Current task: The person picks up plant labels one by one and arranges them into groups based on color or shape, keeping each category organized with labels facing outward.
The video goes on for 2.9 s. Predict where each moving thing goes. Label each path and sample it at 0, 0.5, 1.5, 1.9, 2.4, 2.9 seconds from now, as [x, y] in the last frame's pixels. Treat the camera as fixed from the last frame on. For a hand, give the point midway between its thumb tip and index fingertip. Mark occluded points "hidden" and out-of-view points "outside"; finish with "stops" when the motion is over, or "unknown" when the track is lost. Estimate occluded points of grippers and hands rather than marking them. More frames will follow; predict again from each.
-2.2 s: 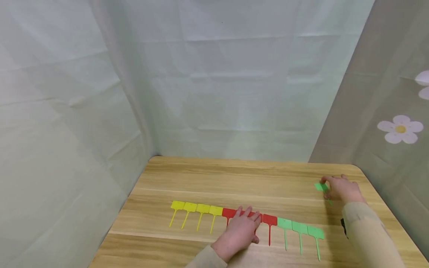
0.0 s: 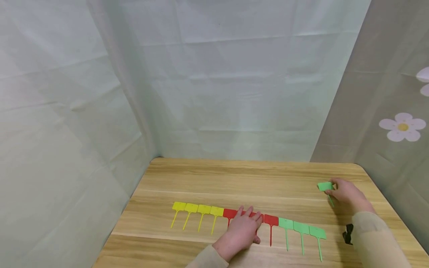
green plastic plant label: [326, 188] [329, 188] [338, 224] [336, 233] [335, 238] [335, 238]
right hand: [322, 190] [326, 185] [336, 224] [332, 231] [333, 239] [332, 239]

